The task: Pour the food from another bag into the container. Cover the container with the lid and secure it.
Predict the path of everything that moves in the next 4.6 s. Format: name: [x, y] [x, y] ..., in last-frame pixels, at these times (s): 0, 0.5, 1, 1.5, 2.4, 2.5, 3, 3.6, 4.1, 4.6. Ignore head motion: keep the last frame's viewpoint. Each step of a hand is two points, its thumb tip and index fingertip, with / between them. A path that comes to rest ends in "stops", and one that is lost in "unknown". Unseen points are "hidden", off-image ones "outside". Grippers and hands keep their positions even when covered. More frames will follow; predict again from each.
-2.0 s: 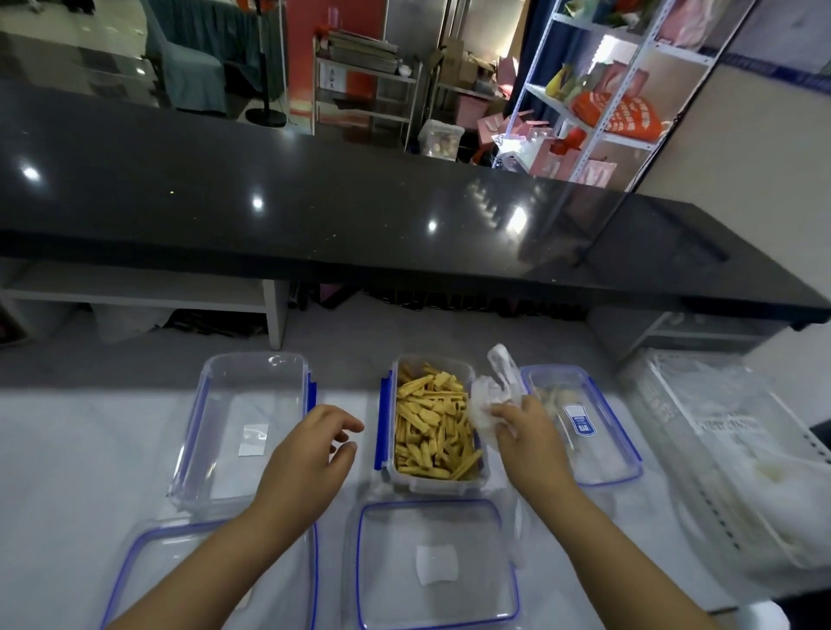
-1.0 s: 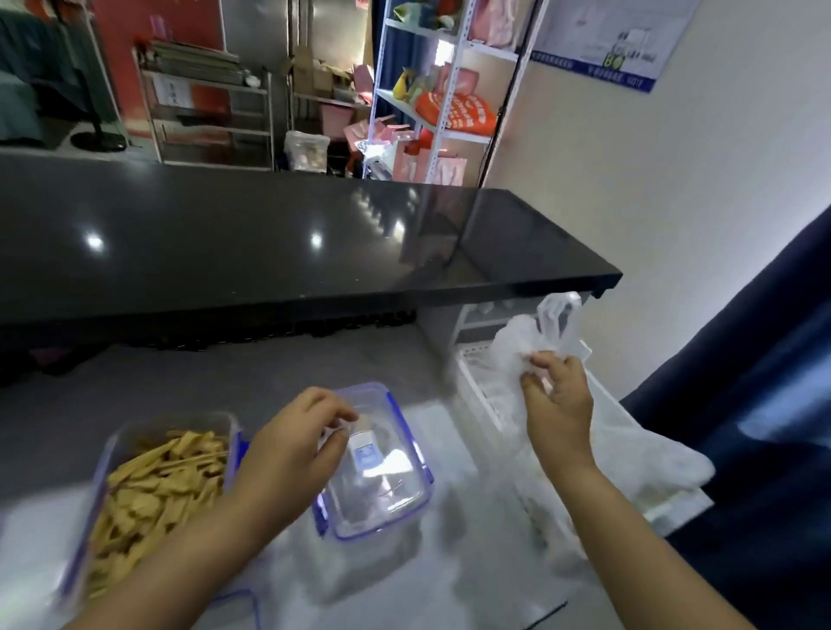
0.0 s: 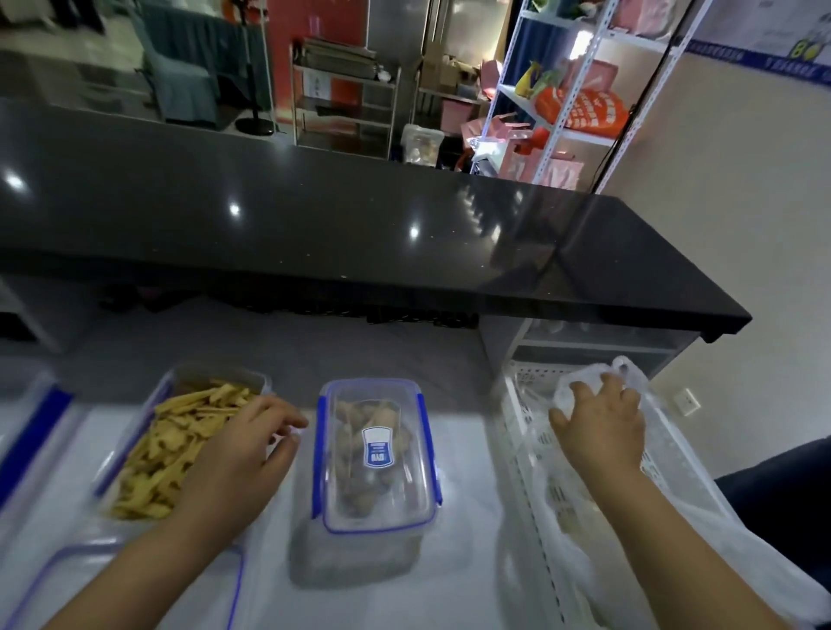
clear lid with blue seal: [143, 595] [143, 595] outside [93, 482] [184, 439] [189, 442] [181, 450] [183, 448] [183, 453] [203, 468]
left hand: [295, 434]/[306, 426] outside/[9, 535] outside outside [127, 406]/[136, 379] [129, 409]/[138, 385] [105, 426]/[107, 406] [102, 433]/[113, 405] [99, 439]/[120, 405] [100, 472]/[108, 424]
right hand: [557, 405]/[576, 385] [246, 524]/[248, 516] outside/[213, 609] [141, 524]/[133, 483] [133, 480]/[144, 465] [176, 439]/[192, 422] [188, 420]/[207, 390] [193, 423]/[198, 425] [176, 436]/[189, 415] [223, 514]/[231, 485]

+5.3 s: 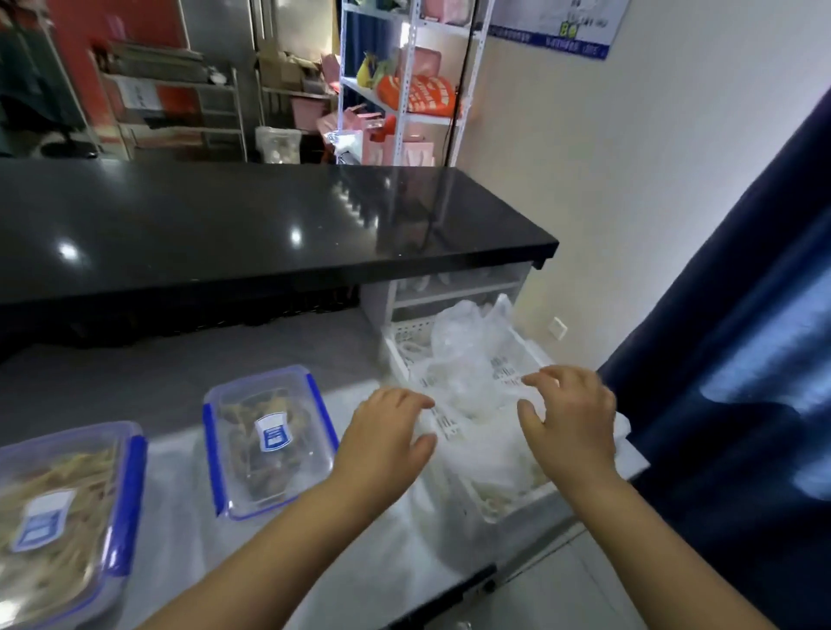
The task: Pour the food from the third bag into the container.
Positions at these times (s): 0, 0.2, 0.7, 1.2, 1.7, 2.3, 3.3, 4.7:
translucent plastic food bag: [500, 448] [500, 448] [534, 409] [406, 372] outside outside outside outside
pale yellow food chunks: hidden [553, 457] [548, 440] [423, 419] outside hidden outside outside
left hand: [435, 431]/[434, 397] [541, 473]/[517, 401] [516, 385]/[500, 386] [377, 337]/[354, 337] outside unknown
right hand: [525, 405]/[524, 386] [555, 402]/[577, 375] [583, 362]/[585, 364] [430, 316]/[432, 317] outside outside outside outside

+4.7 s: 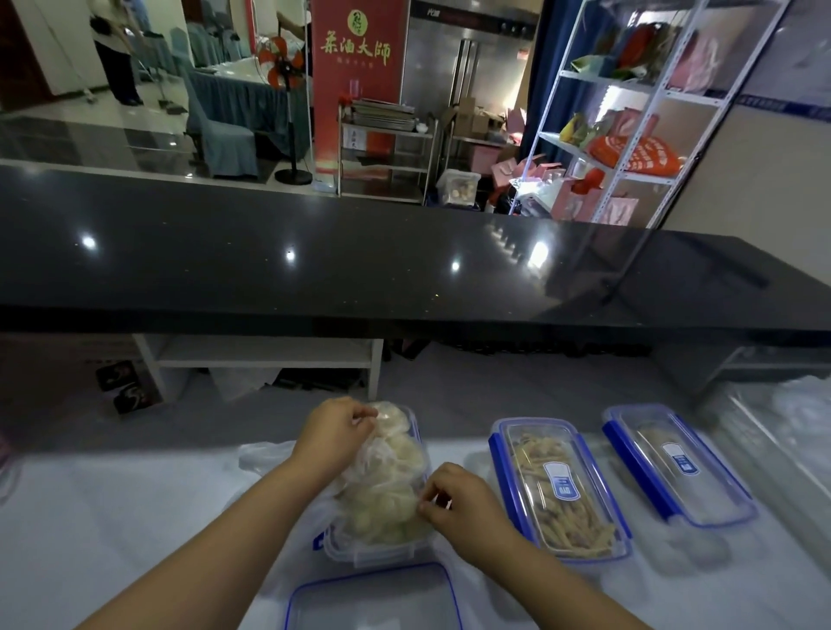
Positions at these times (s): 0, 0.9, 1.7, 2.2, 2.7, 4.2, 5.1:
translucent plastic food bag: [379, 478] [370, 475] [369, 477] [359, 477] [351, 504] [371, 472] [374, 464]
pale yellow food chunks: [383, 487] [383, 482] [376, 494] [376, 493] [372, 512] [374, 496] [382, 481]
left hand: [371, 416]/[375, 414] [379, 382]/[379, 373] [383, 413]/[389, 408] [367, 418]/[368, 409] [357, 440]/[365, 429] [379, 429]/[381, 383] [366, 401]/[368, 410]
right hand: [416, 503]/[423, 507] [417, 455]/[426, 452] [405, 389]/[405, 362] [396, 424]/[400, 425] [345, 466]/[333, 381] [386, 404]/[379, 374] [405, 400]/[409, 395]

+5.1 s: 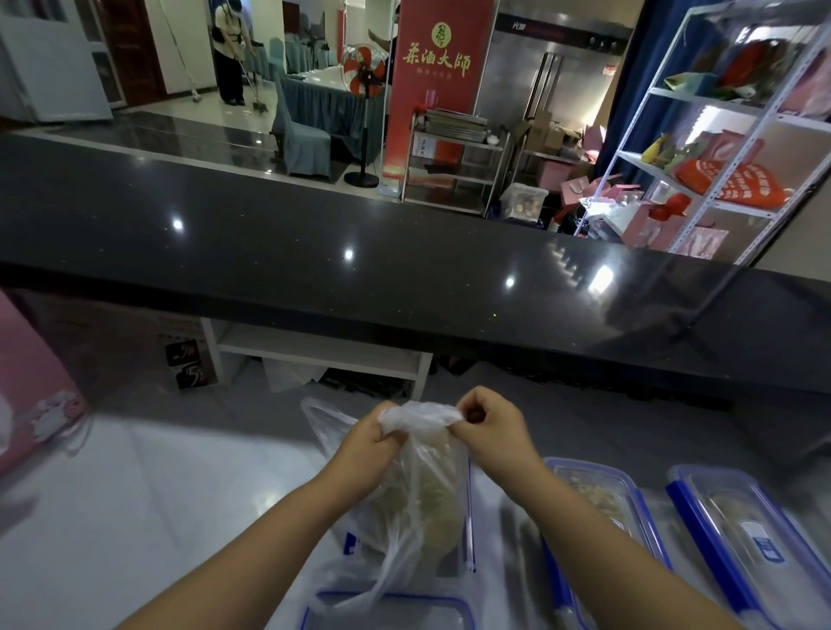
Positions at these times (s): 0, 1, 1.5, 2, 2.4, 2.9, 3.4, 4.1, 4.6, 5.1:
translucent plastic food bag: [409, 487] [399, 503] [398, 518] [409, 507] [417, 504] [414, 492] [404, 510] [399, 501] [391, 496] [398, 504]
pale yellow food chunks: [415, 507] [419, 497] [424, 499] [422, 501] [417, 530] [410, 531] [420, 529] [420, 513] [412, 463] [408, 462]
left hand: [409, 418]/[410, 428] [397, 490]/[388, 419] [423, 469]/[432, 429] [438, 519]/[438, 437] [439, 473]/[439, 444] [406, 468]/[422, 460] [411, 508]/[414, 432] [406, 509]/[405, 417] [390, 487]/[389, 473] [413, 528]/[414, 457]
right hand: [449, 423]/[455, 420] [416, 510]/[410, 463] [430, 514]/[421, 484] [422, 509]/[424, 481] [419, 449]/[421, 438] [435, 462]/[432, 427] [418, 463]/[407, 428] [427, 473]/[416, 424] [397, 512]/[373, 451] [413, 502]/[402, 478]

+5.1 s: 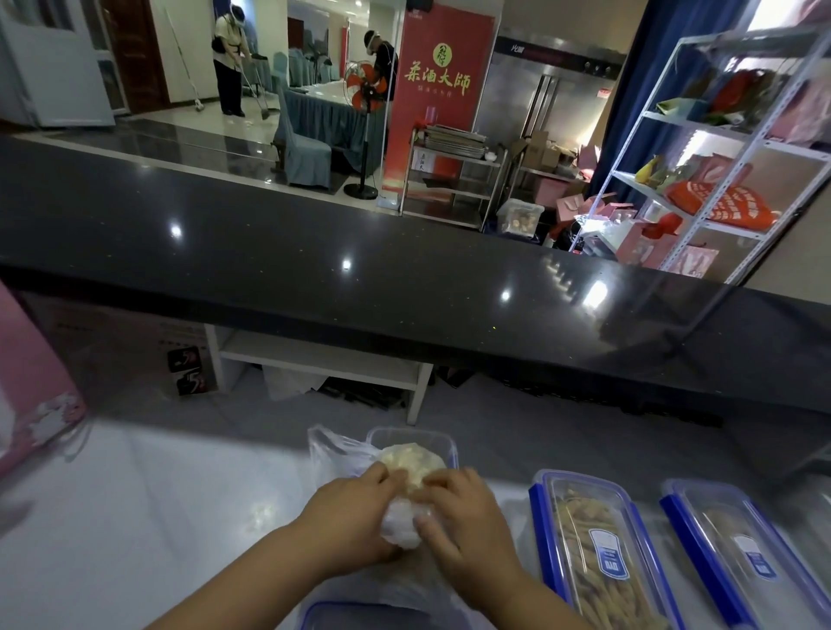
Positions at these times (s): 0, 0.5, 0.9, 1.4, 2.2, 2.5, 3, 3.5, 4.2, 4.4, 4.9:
translucent plastic food bag: [399, 513] [395, 517] [400, 518] [396, 525] [423, 453] [414, 463] [508, 504] outside outside outside outside
pale yellow food chunks: [409, 470] [410, 468] [413, 469] [407, 469] [410, 526] stops
left hand: [413, 537]/[415, 467] [401, 549]/[400, 488] [401, 559]/[403, 492] [390, 572]/[403, 474] [438, 462]/[430, 405] [413, 490]/[413, 414] [465, 476]/[475, 410] [676, 530]/[687, 524] outside outside [781, 574]/[783, 565]
right hand: [414, 510]/[403, 487] [414, 497]/[406, 488] [414, 518]/[402, 484] [417, 510]/[407, 498] [416, 457]/[427, 410] [437, 451]/[432, 418] [522, 473]/[537, 458] outside outside outside outside

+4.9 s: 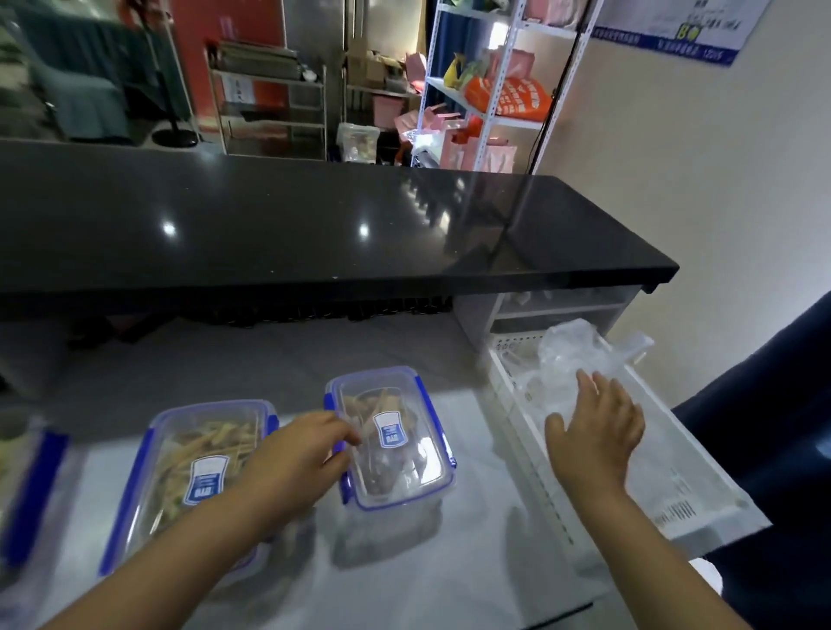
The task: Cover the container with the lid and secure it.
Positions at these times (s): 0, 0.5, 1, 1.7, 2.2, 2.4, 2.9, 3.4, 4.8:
left hand: [352, 444]/[365, 434] outside outside outside outside outside outside outside outside
right hand: [558, 419]/[582, 379] [137, 490]/[141, 440] outside outside outside outside outside outside outside

